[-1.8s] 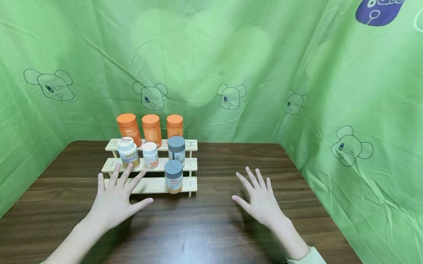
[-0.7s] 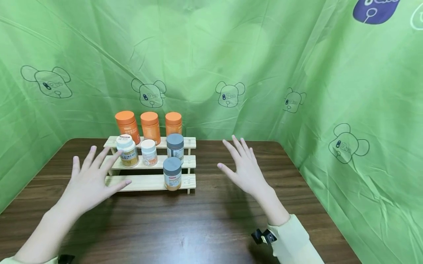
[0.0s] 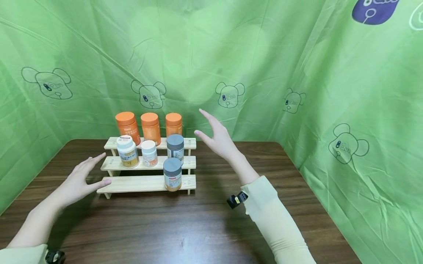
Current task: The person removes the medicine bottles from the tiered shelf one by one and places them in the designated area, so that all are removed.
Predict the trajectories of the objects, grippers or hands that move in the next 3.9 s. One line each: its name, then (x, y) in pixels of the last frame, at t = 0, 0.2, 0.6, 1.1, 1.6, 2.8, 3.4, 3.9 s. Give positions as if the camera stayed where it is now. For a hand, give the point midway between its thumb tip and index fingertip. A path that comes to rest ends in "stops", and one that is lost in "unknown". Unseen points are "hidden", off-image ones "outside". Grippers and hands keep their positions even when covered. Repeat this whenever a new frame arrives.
small orange bottle: (174, 125) (174, 125) (174, 125) (174, 125) (174, 125) (198, 122) (213, 130) (223, 140)
left hand: (103, 168) (101, 170) (101, 173) (99, 173) (99, 183) stops
right hand: (196, 120) (190, 114) (181, 113) (175, 118) (174, 119) (198, 112) (214, 121) (224, 133)

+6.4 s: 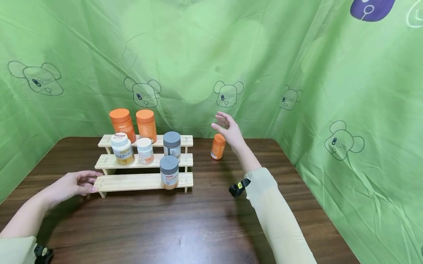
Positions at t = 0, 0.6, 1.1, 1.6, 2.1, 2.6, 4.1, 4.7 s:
medium orange bottle: (147, 125) (147, 125) (147, 125) (147, 125) (147, 125) (146, 126) (164, 110) (182, 107)
right hand: (214, 118) (187, 105) (163, 102) (150, 109) (145, 115) (144, 115) (162, 97) (182, 93)

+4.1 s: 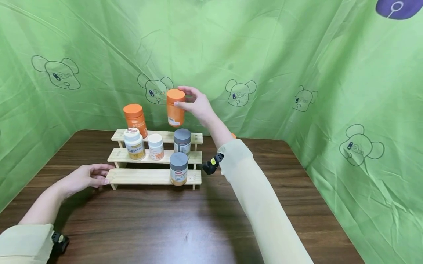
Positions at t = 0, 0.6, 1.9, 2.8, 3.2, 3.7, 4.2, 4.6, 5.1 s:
medium orange bottle: (176, 108) (194, 105) (237, 118) (248, 134) (248, 141) (243, 146) stops
right hand: (174, 94) (194, 91) (242, 106) (254, 126) (253, 134) (249, 139) (249, 140) (250, 138) (252, 132)

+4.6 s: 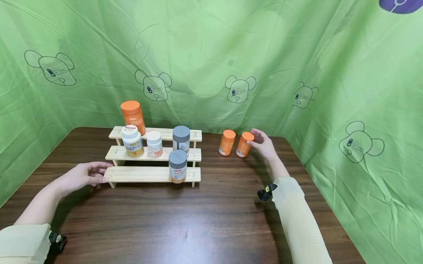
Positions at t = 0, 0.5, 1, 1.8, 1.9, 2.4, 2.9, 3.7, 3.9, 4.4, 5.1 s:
right hand: (250, 135) (252, 129) (248, 118) (227, 100) (223, 97) (199, 86) (170, 86) (134, 99) (134, 101) (129, 101) (126, 107)

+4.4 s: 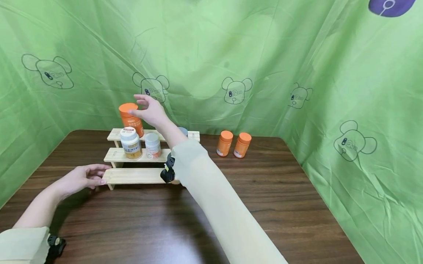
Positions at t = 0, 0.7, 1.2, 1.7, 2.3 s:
large orange bottle: (131, 120) (131, 120) (132, 119) (131, 109) (142, 104)
right hand: (127, 103) (124, 109) (126, 106) (124, 96) (135, 89)

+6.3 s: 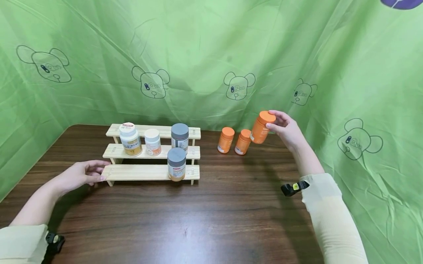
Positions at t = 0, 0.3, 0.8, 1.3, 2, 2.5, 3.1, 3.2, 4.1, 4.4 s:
large orange bottle: hidden (266, 132) (266, 140) (262, 143) (260, 145) stops

